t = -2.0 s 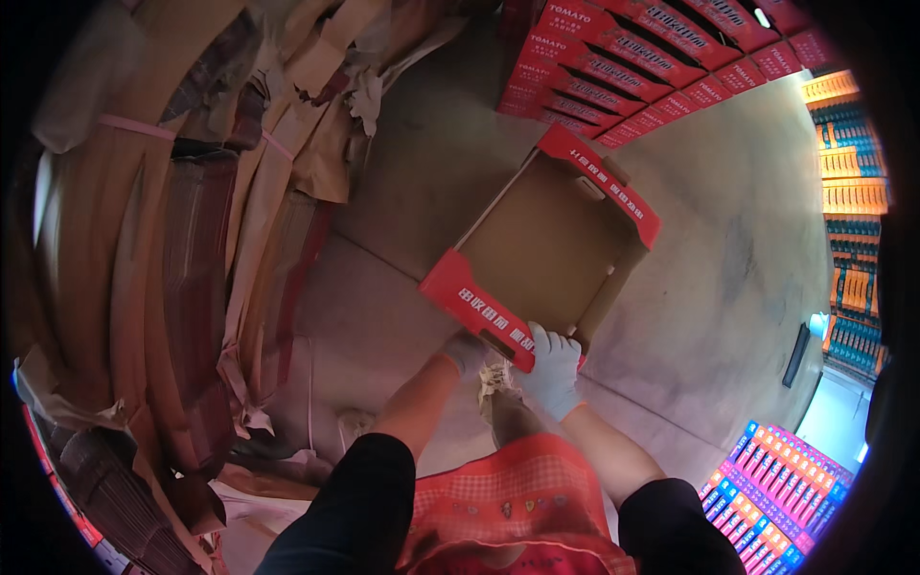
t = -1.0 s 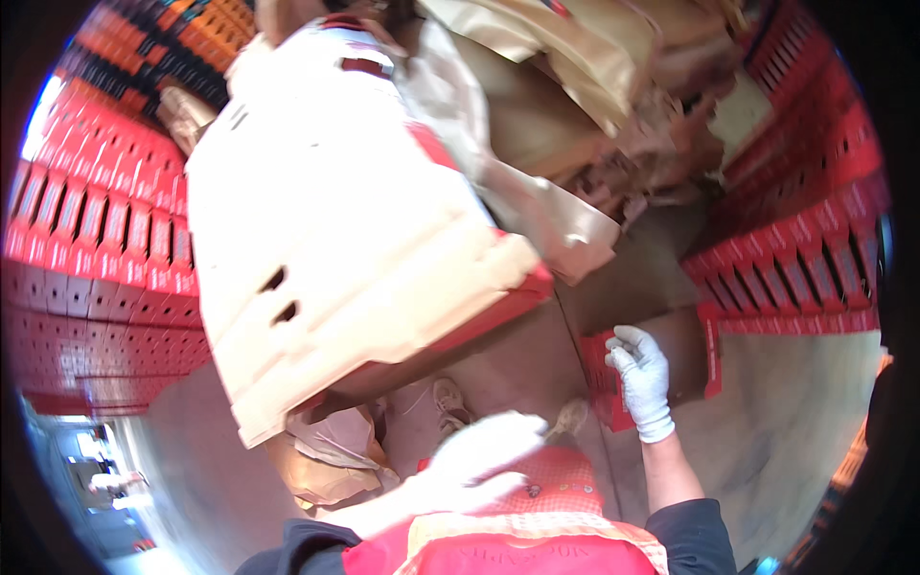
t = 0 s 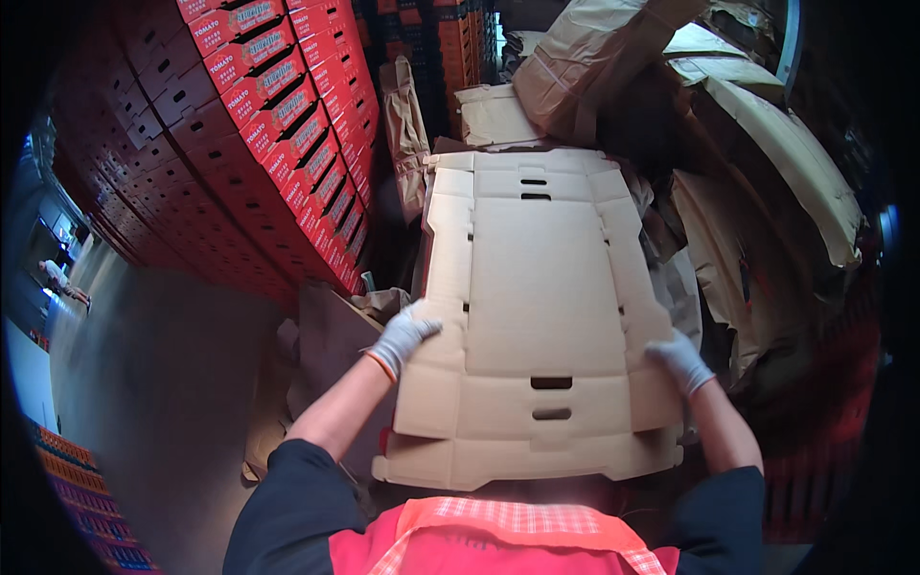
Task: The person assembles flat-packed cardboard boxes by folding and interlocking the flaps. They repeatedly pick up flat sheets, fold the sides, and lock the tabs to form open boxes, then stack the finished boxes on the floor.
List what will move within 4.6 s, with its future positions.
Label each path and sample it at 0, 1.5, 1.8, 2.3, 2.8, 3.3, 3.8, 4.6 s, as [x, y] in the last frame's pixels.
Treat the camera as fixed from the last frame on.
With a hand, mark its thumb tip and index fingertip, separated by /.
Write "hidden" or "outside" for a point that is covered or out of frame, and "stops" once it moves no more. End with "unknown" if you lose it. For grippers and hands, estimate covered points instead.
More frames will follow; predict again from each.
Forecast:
red cardboard tomato box: [539, 287] [544, 312] [574, 288] [495, 313] [493, 311] [485, 312] [542, 272] [620, 256]
left hand: [449, 317]/[448, 299] [460, 361]/[443, 329] [475, 362]/[476, 343] [575, 446]/[558, 394] [645, 379]/[604, 282] [657, 384]/[622, 280] [464, 460]/[462, 417] [712, 415]/[703, 327]
right hand: [646, 342]/[643, 323] [617, 356]/[634, 307] [686, 315]/[664, 274] [557, 266]/[576, 214] [682, 251]/[686, 223] [619, 235]/[625, 242] [677, 236]/[666, 203] [681, 356]/[698, 296]

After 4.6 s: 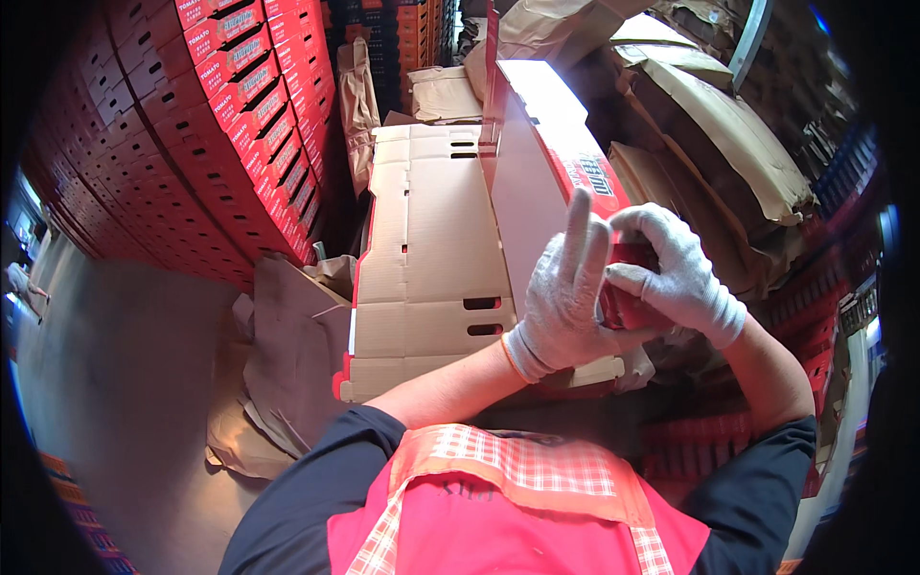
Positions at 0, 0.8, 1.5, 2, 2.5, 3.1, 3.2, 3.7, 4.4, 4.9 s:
red cardboard tomato box: [546, 194] [483, 225] [494, 290] [512, 304] [510, 272] [486, 257] [467, 244] [466, 229] [513, 222] [573, 211]
left hand: [644, 325]/[603, 212] [565, 385]/[536, 294] [388, 315]/[408, 303] [417, 433]/[451, 391] [422, 300]/[417, 275] [527, 379]/[531, 360] [557, 362]/[559, 278] [604, 292]/[574, 210] [447, 282]/[467, 240] [589, 344]/[618, 260]
right hand: [603, 267]/[615, 217] [461, 163]/[470, 164] [575, 381]/[553, 346] [587, 409]/[574, 383] [584, 316]/[594, 282] [535, 215]/[521, 173] [570, 151]/[580, 136] [617, 182]/[634, 198] [594, 189]/[586, 137] [619, 250]/[608, 247]

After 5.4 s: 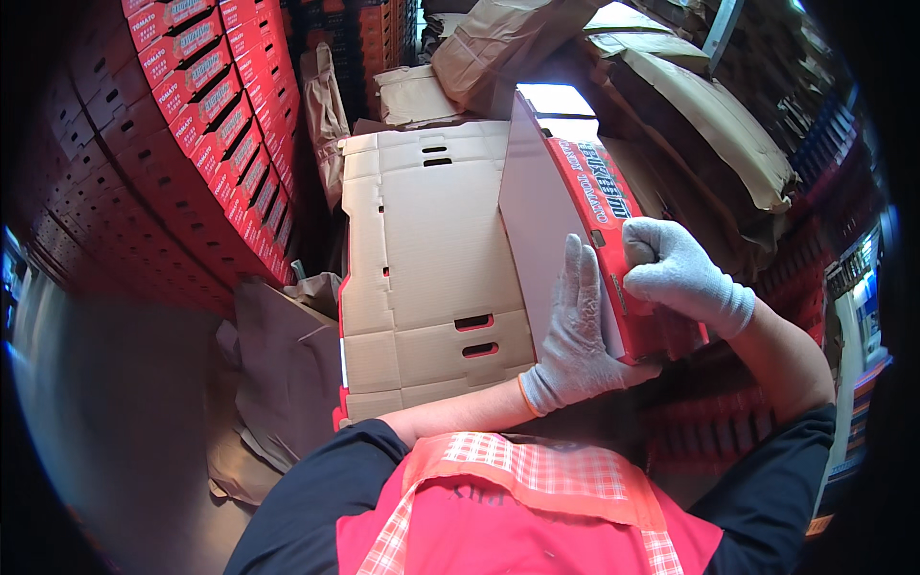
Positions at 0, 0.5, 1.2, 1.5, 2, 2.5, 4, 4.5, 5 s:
red cardboard tomato box: [568, 223] [533, 247] [605, 334] [661, 457] [621, 472] [619, 469] hidden hidden hidden
red cardboard tomato box: [453, 244] [453, 244] [453, 244] [453, 244] [453, 244] [453, 244] [449, 250] [458, 251] [484, 329]
left hand: [649, 363]/[591, 247] [552, 373]/[517, 282] [442, 447]/[457, 424] [519, 511]/[542, 503] [547, 480]/[556, 477] [536, 507]/[542, 504] [434, 298]/[406, 272] [423, 316]/[416, 289] [495, 444]/[479, 444]
right hand: [611, 283]/[631, 266] [470, 213]/[458, 201] [564, 440]/[595, 383] [600, 513]/[645, 487] [578, 491]/[608, 481] [568, 489]/[595, 475] [498, 319]/[498, 288] [562, 293]/[556, 280] [598, 376]/[584, 372]

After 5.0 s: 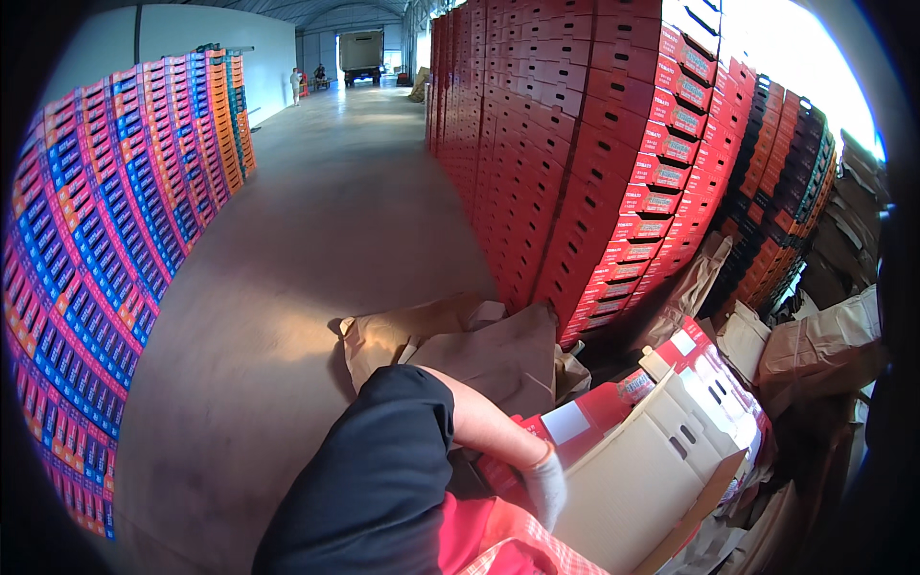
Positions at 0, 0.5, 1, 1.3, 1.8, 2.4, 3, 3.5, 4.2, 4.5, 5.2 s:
red cardboard tomato box: [632, 489] [641, 484] [663, 470] [723, 436] [663, 421] [665, 431] [662, 434] [692, 437] [744, 447] [736, 443] [686, 400]
left hand: [544, 537]/[532, 528] [562, 481]/[569, 444] [603, 471]/[614, 426] [619, 527]/[623, 534] [669, 546]/[715, 474] [695, 518]/[730, 463] [734, 465]/[764, 402] [561, 506]/[635, 434] [689, 571]/[747, 460] outside/[726, 495] [593, 568]/[637, 537]
right hand: outside [647, 562]/[673, 546] [696, 549]/[713, 524] [759, 507]/[783, 448] [749, 435]/[750, 427] [775, 469]/[770, 485] [720, 452]/[738, 430] [746, 505]/[744, 495] [718, 498]/[738, 482] [707, 472]/[711, 465] [684, 420]/[693, 419]

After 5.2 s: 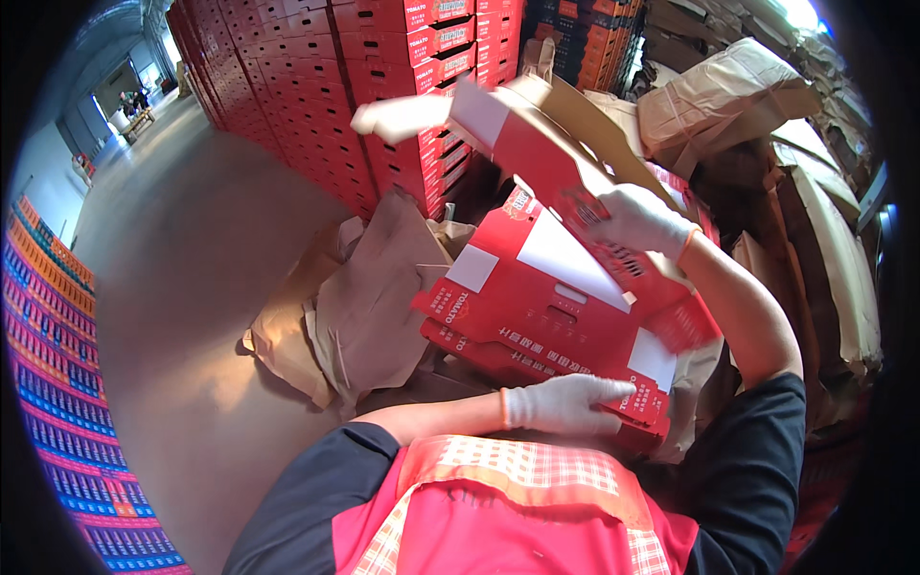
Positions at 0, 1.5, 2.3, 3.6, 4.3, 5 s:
red cardboard tomato box: [589, 208] [605, 298] [601, 265] [591, 254] [648, 236] [705, 248]
left hand: [612, 431]/[632, 372] [514, 305]/[515, 277] [620, 416]/[636, 375] [687, 340]/[686, 272] [508, 287]/[529, 228] [715, 385]/[730, 252]
right hand: [600, 230]/[609, 223] [655, 357]/[676, 320] [681, 245]/[681, 208] [701, 236]/[700, 241] [719, 291]/[708, 286] [716, 300]/[727, 286]

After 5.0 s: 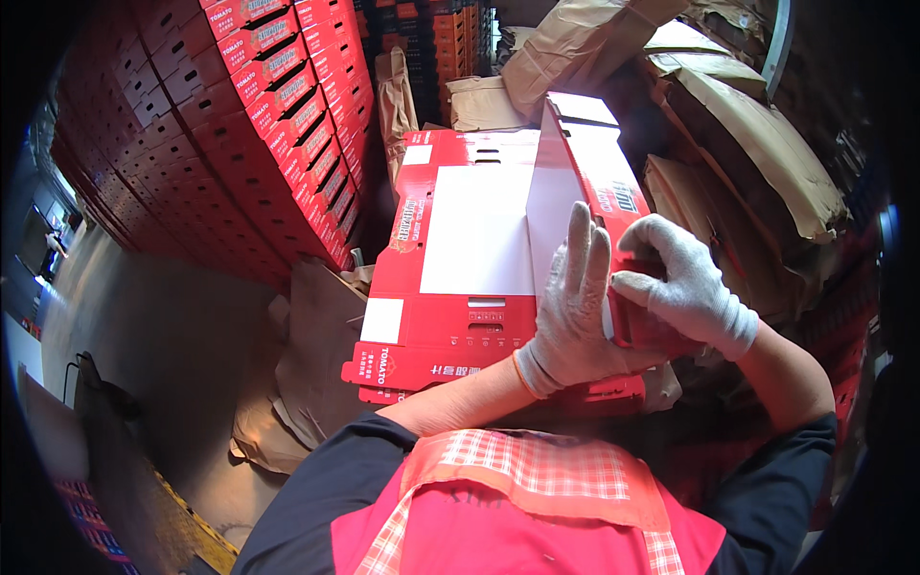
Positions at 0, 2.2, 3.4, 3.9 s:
red cardboard tomato box: [589, 223] [646, 514] hidden hidden
left hand: [657, 354]/[611, 228] [563, 518]/[576, 518] [386, 296]/[384, 290] [402, 296]/[430, 306]
right hand: [623, 270]/[633, 247] [596, 527]/[630, 521] [617, 322]/[635, 310] [637, 314]/[625, 326]

